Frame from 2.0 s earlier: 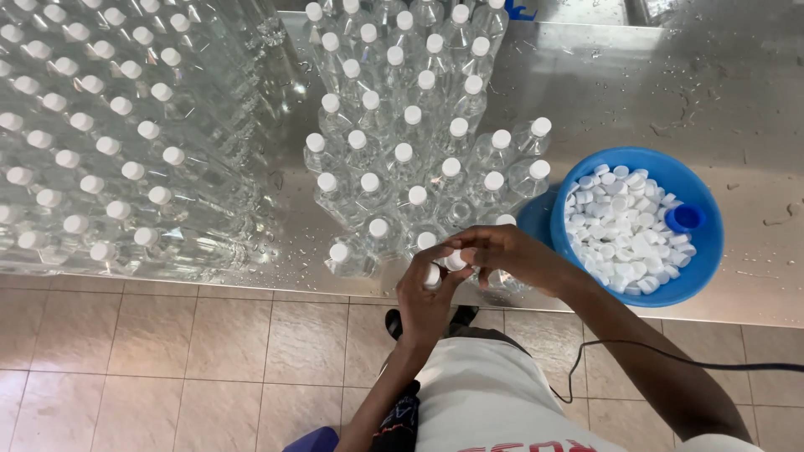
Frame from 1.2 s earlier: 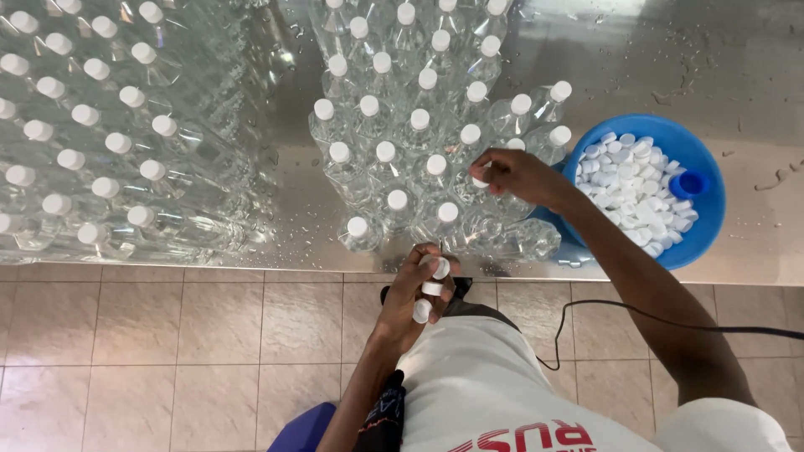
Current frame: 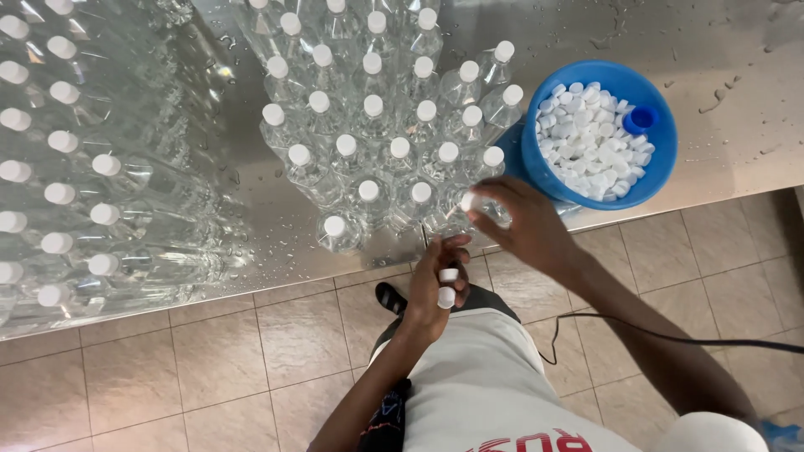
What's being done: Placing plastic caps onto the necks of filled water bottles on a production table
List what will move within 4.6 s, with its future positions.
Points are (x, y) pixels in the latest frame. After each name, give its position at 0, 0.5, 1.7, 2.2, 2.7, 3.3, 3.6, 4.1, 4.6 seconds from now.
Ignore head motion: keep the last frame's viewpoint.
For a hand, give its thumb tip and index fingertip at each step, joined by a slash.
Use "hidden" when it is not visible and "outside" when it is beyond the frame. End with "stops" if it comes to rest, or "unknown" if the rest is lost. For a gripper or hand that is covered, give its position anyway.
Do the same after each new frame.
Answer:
white plastic cap: (448, 275) (421, 272) (521, 244) (534, 187) (513, 184) (527, 180) (527, 188) hidden hidden
white plastic cap: (446, 298) (416, 300) (512, 283) (563, 217) hidden hidden hidden hidden hidden
clear water bottle with white cap: (339, 234) (339, 234) (339, 234) (339, 234) (339, 234) (349, 225) (325, 230) (273, 239) (261, 221)
left hand: (435, 238)/(468, 241) (418, 265)/(424, 245) (523, 231)/(508, 248) (554, 176)/(568, 183) (602, 191)/(583, 158) (375, 223)/(307, 222) (357, 229)/(310, 219) (258, 224)/(289, 211) (252, 213)/(288, 194)
right hand: (469, 216)/(470, 194) (467, 195)/(462, 191) (528, 255)/(515, 235) (534, 192)/(520, 177) (511, 186)/(502, 181) (533, 181)/(522, 159) (571, 186)/(570, 160) (446, 200)/(437, 181) (277, 162)/(267, 151)

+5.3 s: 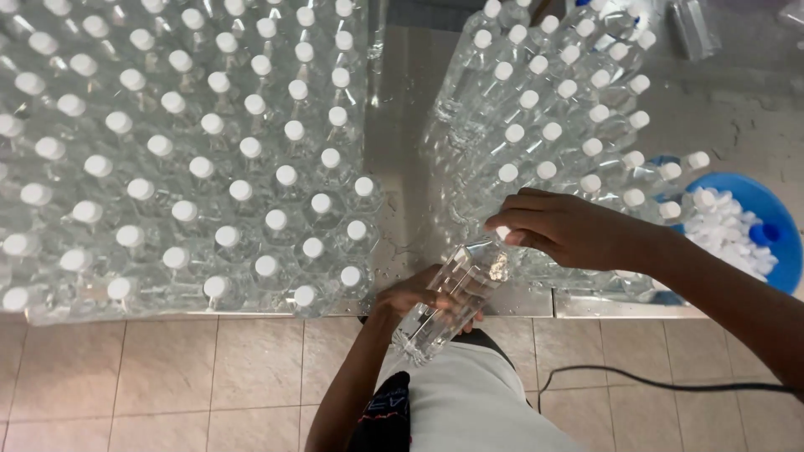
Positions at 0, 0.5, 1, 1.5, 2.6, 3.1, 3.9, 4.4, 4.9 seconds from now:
clear water bottle with white cap: (452, 296) (469, 277) (489, 293) (505, 288) (431, 46) (423, 16) outside stops
clear water bottle with white cap: (464, 78) (464, 78) (464, 78) (464, 78) hidden hidden (459, 69) (472, 119) (454, 204)
left hand: (456, 310)/(477, 277) (471, 299)/(468, 258) (470, 331)/(500, 280) (449, 331)/(493, 319) (474, 199)/(421, 162) (465, 223)/(443, 206) (470, 232)/(460, 210) (493, 176)/(434, 121) (467, 197)/(455, 193)
right hand: (506, 240)/(496, 235) (528, 230)/(520, 194) (533, 252)/(529, 238) (547, 266)/(544, 263) (419, 36)/(429, 26) unknown

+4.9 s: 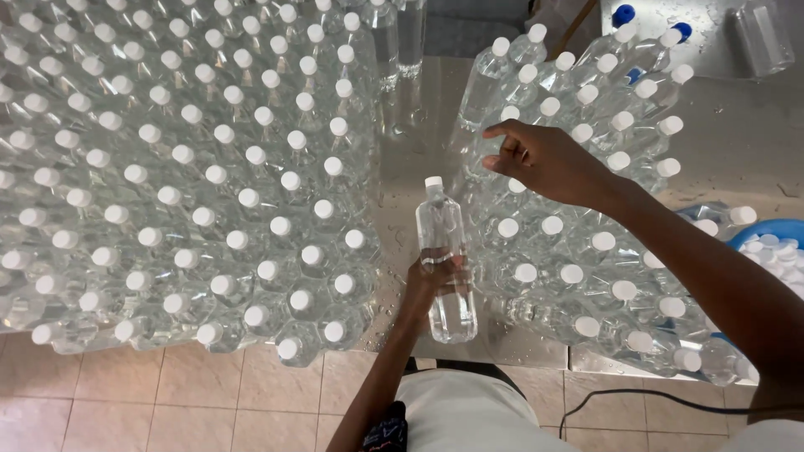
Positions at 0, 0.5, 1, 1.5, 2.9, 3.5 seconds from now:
clear water bottle with white cap: (446, 264) (448, 262) (461, 280) (484, 298) (387, 69) (387, 69)
clear water bottle with white cap: (484, 85) (484, 85) (484, 85) (484, 85) (476, 92) (444, 133)
left hand: (459, 259)/(451, 249) (468, 275)/(449, 247) (477, 313)/(463, 265) (492, 334)/(488, 268) (446, 293)/(421, 253) (438, 271)/(423, 236)
right hand: (491, 164)/(486, 138) (468, 190)/(444, 177) (484, 214)/(494, 210) (532, 218)/(566, 234) (461, 31)/(469, 30) (448, 122)/(459, 103)

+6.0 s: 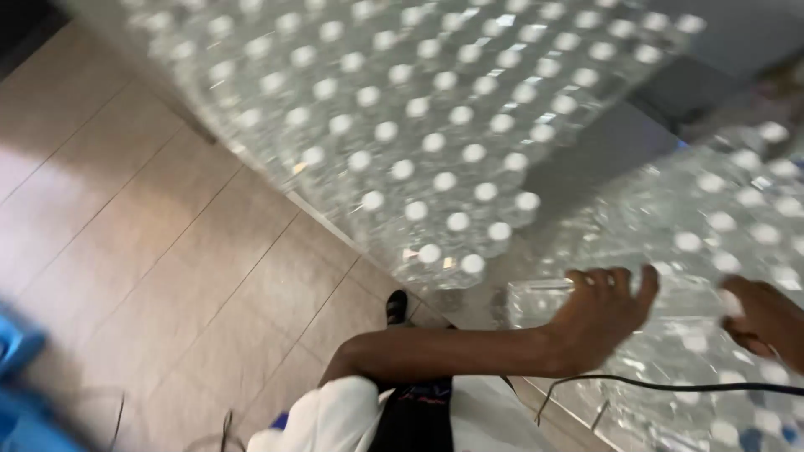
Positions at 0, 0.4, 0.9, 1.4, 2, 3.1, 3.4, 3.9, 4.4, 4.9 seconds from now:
clear water bottle with white cap: (622, 301) (678, 240) (655, 109) (632, 94) (645, 100) stops
clear water bottle with white cap: hidden hidden hidden hidden (653, 212) (558, 283) (577, 284) (592, 314) (607, 291) (599, 207)
left hand: (615, 310)/(644, 265) (654, 290)/(648, 207) (544, 298)/(522, 253) (561, 314)/(560, 287) (580, 315)/(584, 292) (584, 279)/(568, 277) (586, 304)/(576, 276) (595, 340)/(606, 305) (617, 319)/(617, 260) (602, 291)/(573, 220)
right hand: (723, 296)/(745, 329) (743, 216)/(744, 217) (668, 79)/(683, 85) (642, 60)/(653, 59) (678, 197)/(694, 194) (673, 238)/(668, 228) (654, 232)/(637, 210) (665, 273)/(668, 267) (697, 267)/(703, 301) (614, 174)/(625, 173)

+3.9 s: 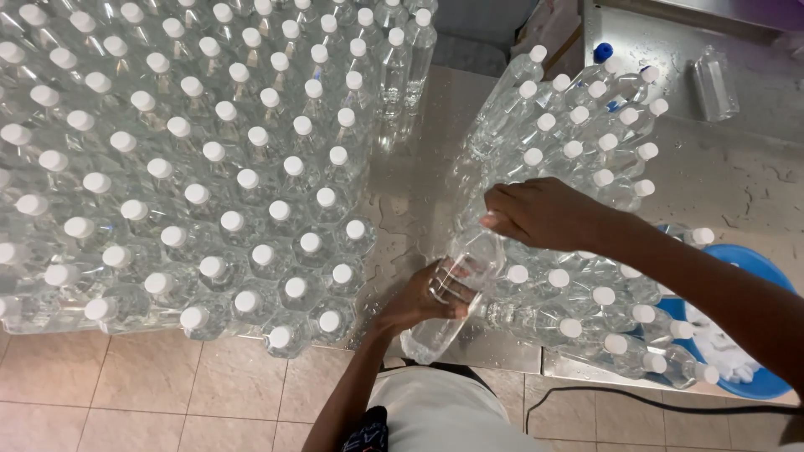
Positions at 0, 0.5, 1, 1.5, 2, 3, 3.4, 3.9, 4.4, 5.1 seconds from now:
clear water bottle with white cap: (456, 289) (469, 252) (424, 180) (386, 105) stops
clear water bottle with white cap: (510, 176) (510, 176) (510, 176) (510, 176) (463, 205) (431, 255) (426, 264) (439, 279) (464, 293) (395, 173)
left hand: (465, 314)/(466, 272) (481, 278)/(453, 228) (456, 261)/(402, 208) (451, 300)/(428, 254) (447, 275)/(434, 237) (431, 267)/(422, 255) (441, 269)/(425, 256) (447, 305)/(430, 259) (482, 325)/(457, 263) (432, 271)/(388, 233)
right hand: (488, 225)/(493, 213) (527, 192)/(548, 215) (417, 145)/(429, 139) (384, 83)/(397, 65) (475, 193)/(488, 184) (473, 193)/(465, 175) (450, 191)/(433, 174) (468, 219)/(481, 216) (521, 207)/(557, 243) (395, 147)/(411, 137)

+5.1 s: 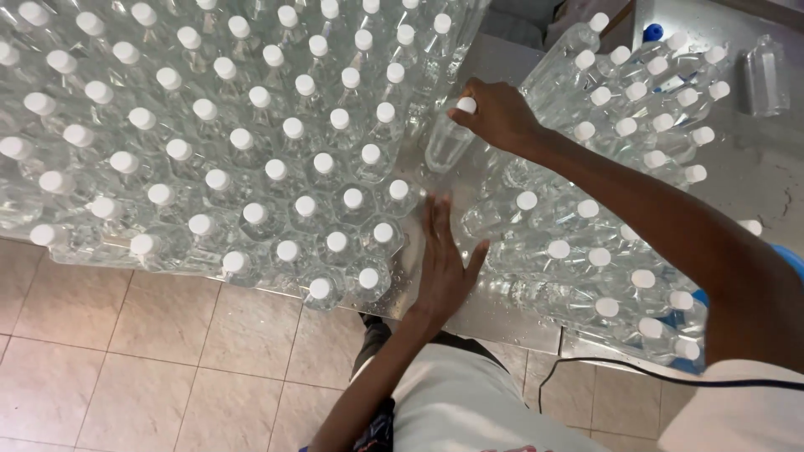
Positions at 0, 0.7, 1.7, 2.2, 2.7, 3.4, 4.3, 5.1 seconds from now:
clear water bottle with white cap: (450, 138) (432, 91) stops
clear water bottle with white cap: (498, 215) (498, 213) (471, 242) (488, 251) (501, 286) (511, 231) (425, 131) (425, 131)
clear water bottle with white cap: (525, 256) (525, 256) (525, 256) (525, 256) (525, 256) (525, 256) (525, 256) (504, 270)
left hand: (485, 241)/(444, 197) (485, 246)/(459, 203) (477, 248)/(469, 238) (489, 274)/(476, 237) (487, 306)/(513, 269) (519, 258)/(497, 208) (480, 263)/(455, 228) (497, 313)/(500, 245)
right hand: (449, 113)/(465, 104) (506, 211)/(518, 196) (520, 181)/(513, 165) (518, 191)/(535, 201) (572, 247)/(543, 226) (597, 196)/(596, 189) (456, 135)/(464, 124) (528, 251)/(528, 235)

